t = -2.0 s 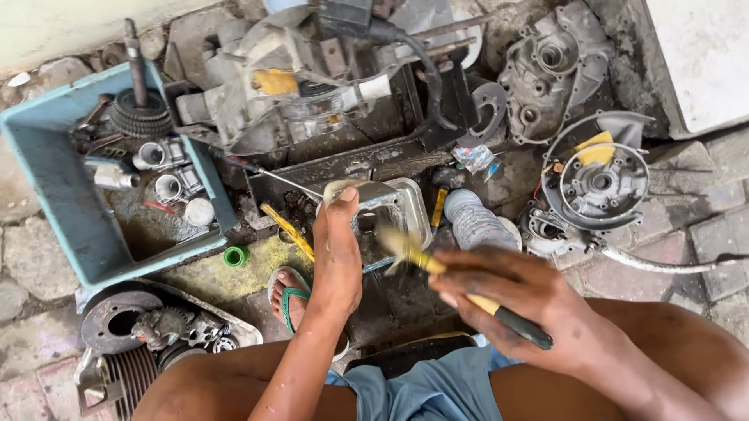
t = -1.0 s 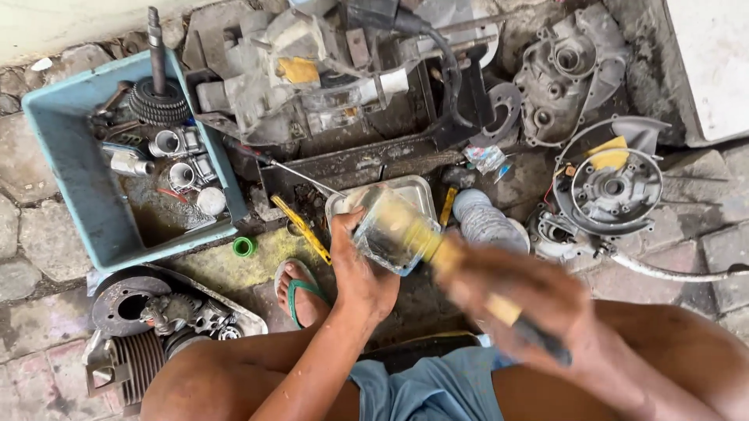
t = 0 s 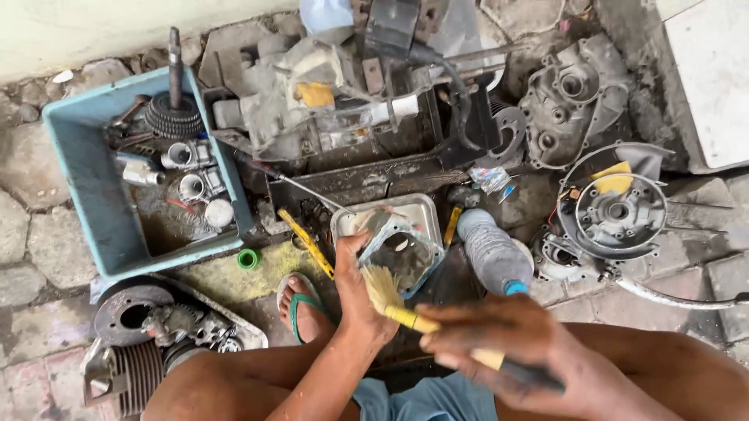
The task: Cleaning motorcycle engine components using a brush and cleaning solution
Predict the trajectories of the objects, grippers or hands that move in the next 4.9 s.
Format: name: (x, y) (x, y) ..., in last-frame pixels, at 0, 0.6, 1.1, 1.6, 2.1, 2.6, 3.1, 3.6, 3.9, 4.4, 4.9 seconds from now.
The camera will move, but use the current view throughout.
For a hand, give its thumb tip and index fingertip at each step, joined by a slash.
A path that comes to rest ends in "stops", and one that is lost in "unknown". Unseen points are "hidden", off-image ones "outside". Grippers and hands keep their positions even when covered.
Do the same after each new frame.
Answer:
square metal engine housing: (400, 255) (399, 263) (400, 262) (388, 248) (391, 251) (383, 249) (385, 258) (385, 270) (376, 273) (394, 264) (402, 259)
wooden paintbrush with black handle tip: (459, 339) (475, 296) (464, 338) (472, 328) (469, 333) (465, 335) (474, 337) (472, 354) (470, 349) (454, 354) (455, 354)
left hand: (363, 239)/(370, 241) (365, 237)/(400, 229) (367, 232)/(416, 232) (391, 252)/(381, 223) (404, 275)/(371, 220) (384, 271)/(364, 221) (386, 303)/(369, 229) (393, 331)/(369, 231) (364, 337)/(360, 228) (401, 310)/(382, 222) (413, 296)/(389, 225)
right hand: (446, 362)/(429, 346) (467, 318)/(446, 295) (451, 356)/(428, 343) (448, 336)/(440, 315) (461, 351)/(440, 316) (456, 354)/(433, 320) (452, 351)/(440, 327) (446, 369)/(434, 366) (466, 314)/(451, 308) (436, 367)/(435, 371) (441, 373)/(434, 368)

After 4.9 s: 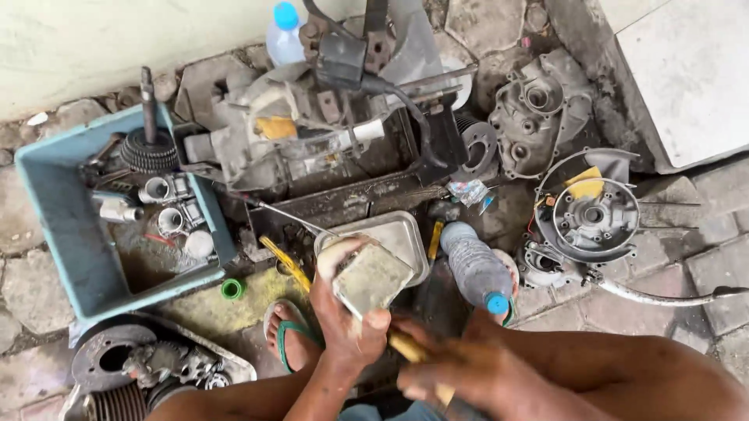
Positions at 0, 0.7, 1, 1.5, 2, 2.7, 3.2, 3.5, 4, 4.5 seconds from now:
square metal engine housing: (371, 280) (373, 252) (366, 253) (364, 255) (359, 263) (411, 279) (442, 296) (437, 248) (388, 245) (395, 251)
wooden paintbrush with black handle tip: (431, 372) (413, 339) (416, 344) (417, 345) (472, 352) (575, 329) (589, 403) (659, 362) (556, 347) (571, 344)
left hand: (381, 316)/(360, 246) (386, 257)/(359, 237) (388, 248)/(382, 246) (392, 252)/(366, 240) (327, 237)/(351, 223) (394, 295)/(434, 216) (412, 312)/(480, 226) (404, 256)/(428, 211) (376, 246)/(390, 165) (389, 249)/(397, 167)
right hand: (418, 392)/(411, 388) (428, 365)/(406, 359) (431, 373)/(406, 358) (436, 396)/(411, 367) (453, 368)/(433, 350) (524, 333)/(518, 305) (517, 399)/(529, 368) (666, 369)/(611, 337) (453, 295)/(449, 278) (477, 316)/(477, 300)

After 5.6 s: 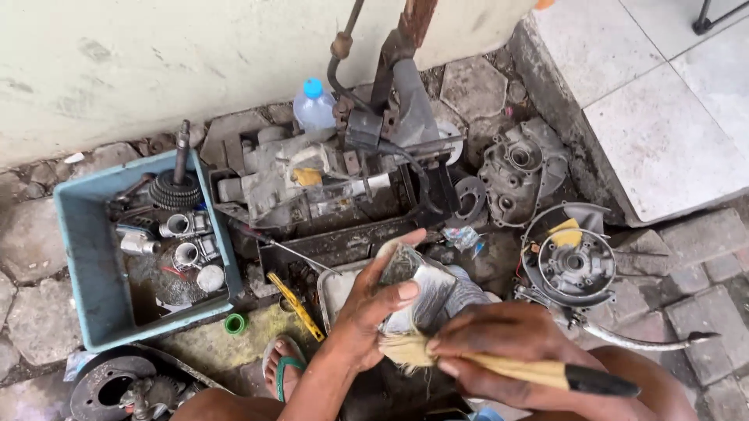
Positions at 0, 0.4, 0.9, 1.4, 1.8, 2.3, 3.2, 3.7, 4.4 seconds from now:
square metal engine housing: (417, 292) (400, 290) (397, 298) (395, 308) (402, 312) (399, 298) (306, 278) (283, 265) (310, 275)
wooden paintbrush with black handle tip: (509, 367) (543, 327) (515, 359) (544, 340) (515, 405) (528, 373) (405, 321) (425, 315) (479, 298)
left hand: (413, 292)/(425, 234) (388, 270)/(407, 242) (381, 281)/(413, 253) (374, 282)/(419, 257) (381, 303)/(423, 269) (371, 269)/(416, 252) (268, 265)/(310, 239) (254, 261)/(282, 229) (300, 269)/(323, 235)
right hand: (505, 411)/(447, 366) (474, 307)/(476, 295) (447, 358)/(444, 351) (481, 330)/(476, 313) (446, 386)/(443, 369) (463, 350)/(465, 338) (385, 322)/(386, 317) (384, 325)/(378, 312) (406, 287)/(403, 268)

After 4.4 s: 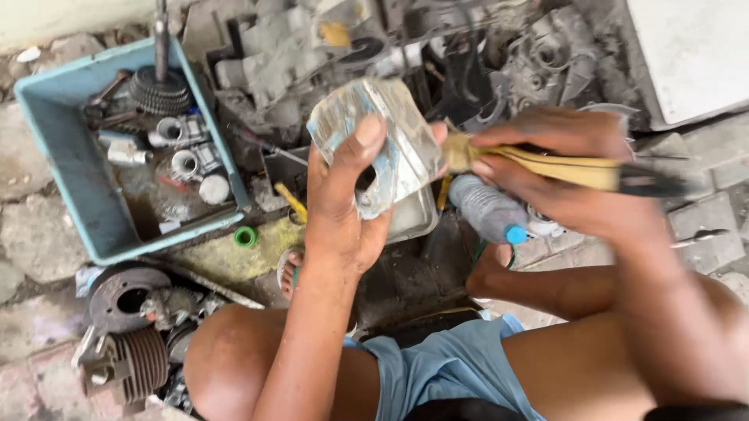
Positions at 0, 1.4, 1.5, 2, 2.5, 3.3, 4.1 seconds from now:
square metal engine housing: (377, 145) (427, 211) (432, 214) (421, 214) (412, 190) (416, 163) (427, 174)
wooden paintbrush with black handle tip: (568, 170) (595, 210) (579, 242) (567, 219) (513, 250) (513, 228) (514, 257)
left hand: (374, 129)/(386, 100) (432, 208)/(399, 174) (437, 211)/(433, 180) (420, 204)/(381, 181) (387, 182)/(385, 178) (389, 149)/(433, 154) (405, 184)/(401, 155)
right hand: (476, 166)/(473, 144) (518, 213)/(513, 194) (503, 252)/(490, 234) (502, 232)/(491, 217) (465, 249)/(452, 228) (473, 217)/(472, 204) (480, 224)/(476, 222)

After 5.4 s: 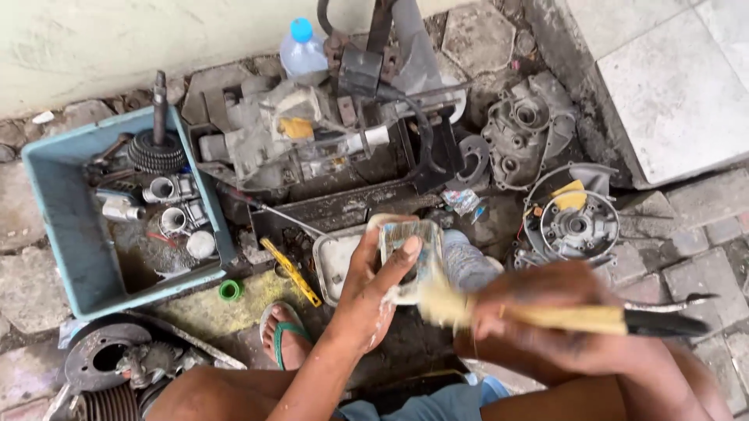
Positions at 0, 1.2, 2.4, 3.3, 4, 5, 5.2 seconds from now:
square metal engine housing: (410, 257) (423, 282) (406, 255) (421, 254) (418, 252) (414, 241) (420, 233)
wooden paintbrush with black handle tip: (562, 317) (601, 255) (490, 359) (534, 263) (540, 276) (491, 303) (482, 324)
left hand: (409, 248)/(378, 223) (440, 299)/(421, 231) (401, 289)/(405, 240) (421, 278)/(412, 234) (426, 276)/(405, 230) (400, 265)/(404, 215) (401, 264)/(402, 218)
right hand: (493, 312)/(476, 298) (527, 251)/(510, 237) (451, 329)/(446, 316) (476, 237)/(473, 233) (480, 255)/(472, 249) (437, 286)/(433, 278) (438, 300)/(441, 301)

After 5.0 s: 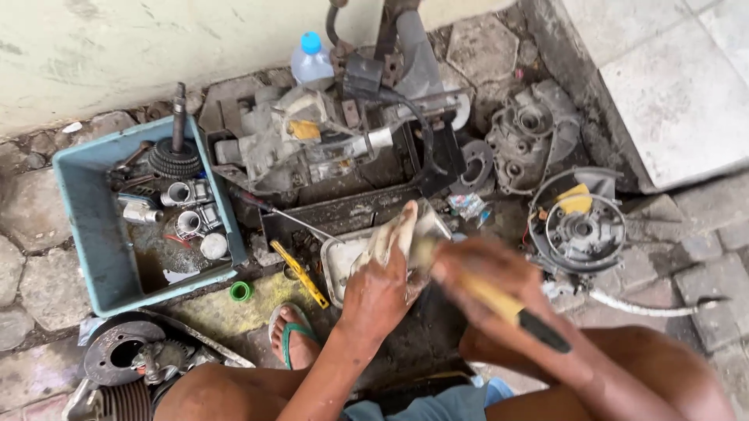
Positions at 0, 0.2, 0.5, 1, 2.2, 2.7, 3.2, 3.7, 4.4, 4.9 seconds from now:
square metal engine housing: (419, 240) (425, 232) (422, 235) (409, 225) (392, 234) (398, 229) (393, 220) (385, 238) (409, 263) (418, 266)
wooden paintbrush with black handle tip: (491, 296) (483, 318) (474, 329) (522, 309) (507, 271) (514, 275) (461, 317) (488, 317) (483, 353) (518, 344)
left hand: (406, 264)/(409, 215) (407, 263)/(408, 217) (399, 266)/(400, 220) (400, 269)/(405, 240) (382, 240)/(381, 222) (351, 219)/(396, 221) (317, 215)/(392, 209) (358, 231)/(369, 224) (390, 254)/(391, 234) (401, 263)/(388, 239)
right hand: (440, 280)/(436, 273) (441, 294)/(443, 295) (430, 298)/(426, 300) (466, 287)/(461, 275) (445, 268)/(441, 261) (450, 270)/(445, 262) (429, 298)/(416, 284) (432, 302)/(425, 286) (428, 342)/(419, 328) (451, 331)/(443, 312)

